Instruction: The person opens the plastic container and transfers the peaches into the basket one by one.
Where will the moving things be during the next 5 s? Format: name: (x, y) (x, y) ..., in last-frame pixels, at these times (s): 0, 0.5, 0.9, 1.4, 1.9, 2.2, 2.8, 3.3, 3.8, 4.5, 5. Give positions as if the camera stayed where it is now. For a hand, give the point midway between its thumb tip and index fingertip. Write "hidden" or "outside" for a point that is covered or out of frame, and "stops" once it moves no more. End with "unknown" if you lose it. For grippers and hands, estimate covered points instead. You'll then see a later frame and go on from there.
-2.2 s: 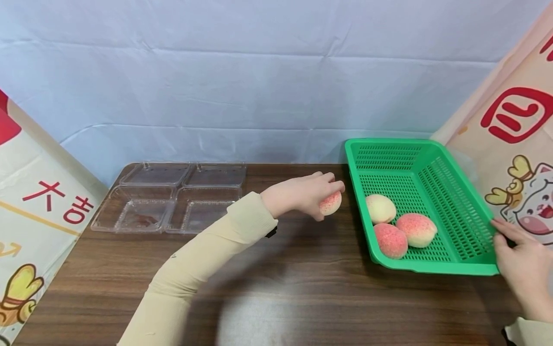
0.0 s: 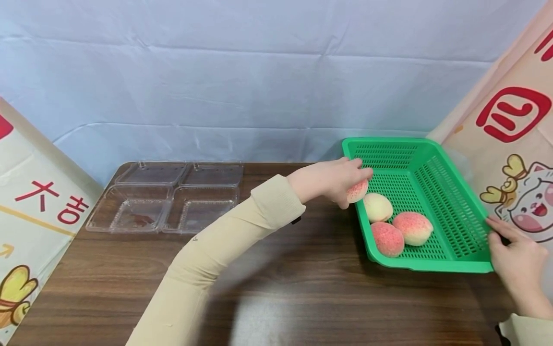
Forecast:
pink and yellow peach: (355, 187) (360, 184) (367, 179) (371, 176) (376, 174) (378, 172) (381, 171) (379, 170) (380, 170) (382, 179) (380, 176)
left hand: (366, 192) (373, 187) (380, 185) (386, 182) (389, 178) (388, 176) (391, 174) (390, 173) (393, 175) (396, 185) (393, 180)

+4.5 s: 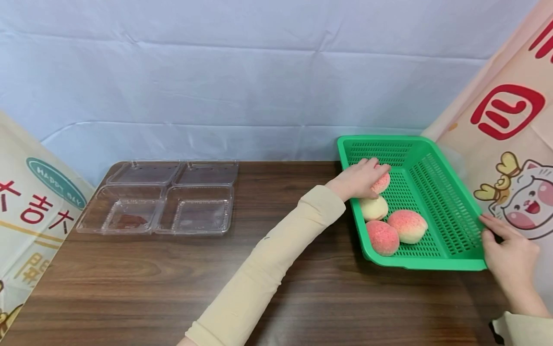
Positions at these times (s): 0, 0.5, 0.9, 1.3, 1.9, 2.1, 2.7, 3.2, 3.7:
pink and yellow peach: (377, 179) (375, 176) (374, 171) (411, 190) stops
left hand: (391, 184) (388, 178) (376, 179) (379, 178) (380, 181) (379, 181) (382, 185) (383, 189) unknown

